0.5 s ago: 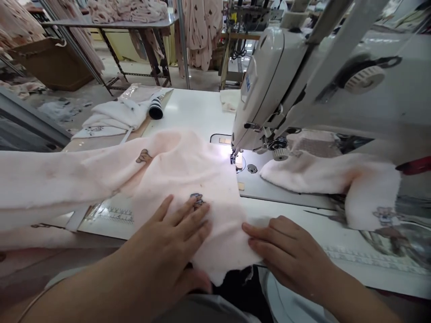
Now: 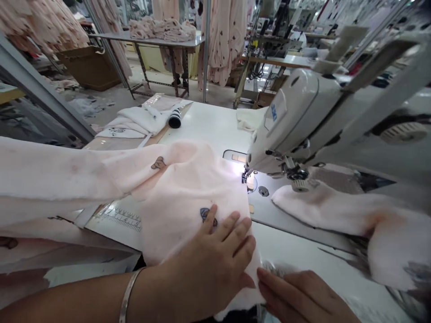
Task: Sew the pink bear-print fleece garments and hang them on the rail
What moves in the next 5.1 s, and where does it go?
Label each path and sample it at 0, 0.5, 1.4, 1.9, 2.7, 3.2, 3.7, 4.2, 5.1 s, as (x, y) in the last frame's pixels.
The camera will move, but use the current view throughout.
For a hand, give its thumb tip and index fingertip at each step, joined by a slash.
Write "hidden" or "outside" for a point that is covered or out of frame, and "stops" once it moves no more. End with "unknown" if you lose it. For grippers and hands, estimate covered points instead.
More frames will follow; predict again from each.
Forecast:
pink bear-print fleece garment panel: (185, 190) (185, 173) (180, 152) (171, 194) (124, 201) (134, 212) (141, 243) (169, 221) (179, 184)
left hand: (255, 281)/(254, 240) (241, 230)/(250, 205) (237, 197)/(234, 176) (230, 213)/(226, 211) (210, 309)/(215, 314) (210, 258)/(213, 269) (207, 177)/(210, 192) (225, 176)/(227, 181) (242, 210)/(243, 188)
right hand: (280, 305)/(260, 287) (264, 245)/(248, 241) (249, 215)/(236, 206) (250, 290)/(259, 279) outside/(256, 262) outside/(293, 265) unknown

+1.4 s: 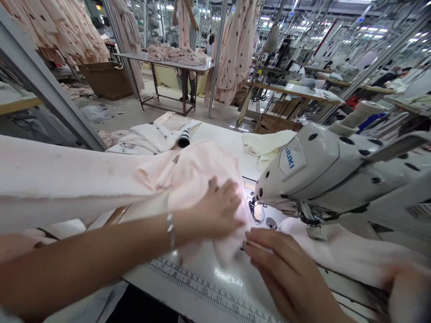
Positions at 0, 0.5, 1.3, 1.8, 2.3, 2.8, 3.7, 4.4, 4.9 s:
pink bear-print fleece garment panel: (189, 178) (177, 224) (133, 239) (141, 251) (148, 297) (173, 256) (184, 211) (189, 206) (190, 191)
left hand: (245, 231)/(241, 206) (239, 253)/(234, 249) outside outside (224, 225)/(225, 238) (233, 208)/(235, 213) (251, 250)/(251, 221) (246, 238)/(244, 238) (248, 205)/(243, 209)
right hand: (260, 259)/(246, 247) outside outside outside unknown

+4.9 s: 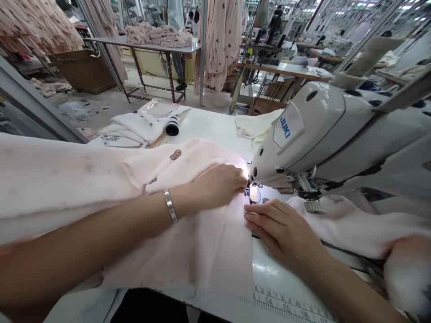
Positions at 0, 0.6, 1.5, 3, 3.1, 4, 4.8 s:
pink bear-print fleece garment panel: (182, 178) (188, 158) (188, 174) (189, 164) stops
left hand: (243, 186)/(238, 191) (244, 153)/(247, 149) (235, 218)/(233, 222) (243, 192)/(244, 188) (241, 199)/(243, 195) (247, 203)/(240, 205) (247, 205)/(242, 209)
right hand: (254, 226)/(246, 219) (272, 211)/(261, 201) (246, 220)/(245, 221) (267, 204)/(260, 196) (266, 217)/(261, 212) (253, 217)/(247, 216) (259, 210)/(253, 216)

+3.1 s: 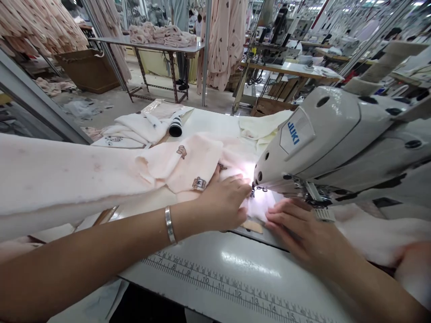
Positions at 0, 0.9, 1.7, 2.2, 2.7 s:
left hand: (245, 203)/(247, 199) (252, 207)/(244, 209) (252, 209)/(246, 212) (253, 206)/(246, 209) (229, 197)/(244, 197)
right hand: (271, 221)/(265, 216) (257, 221)/(251, 220) (264, 214)/(257, 220) (270, 209)/(266, 202) (277, 201)/(269, 196)

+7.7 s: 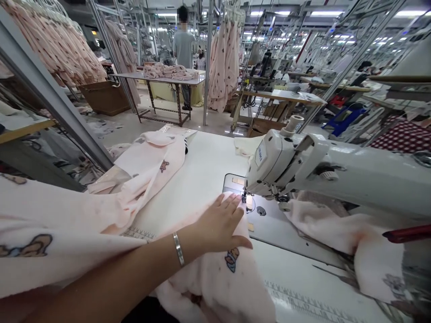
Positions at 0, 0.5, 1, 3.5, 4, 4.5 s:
pink bear-print fleece garment panel: (199, 265) (195, 280) (175, 293) (183, 231) (177, 243) (178, 238)
narrow pink fleece piece: (347, 233) (337, 223) (260, 272) (229, 264) (235, 271) (234, 269)
left hand: (256, 244)/(245, 208) (240, 249)/(240, 227) (221, 230)/(221, 227) (248, 232)/(247, 213) (250, 257)/(245, 231) (250, 257)/(245, 228)

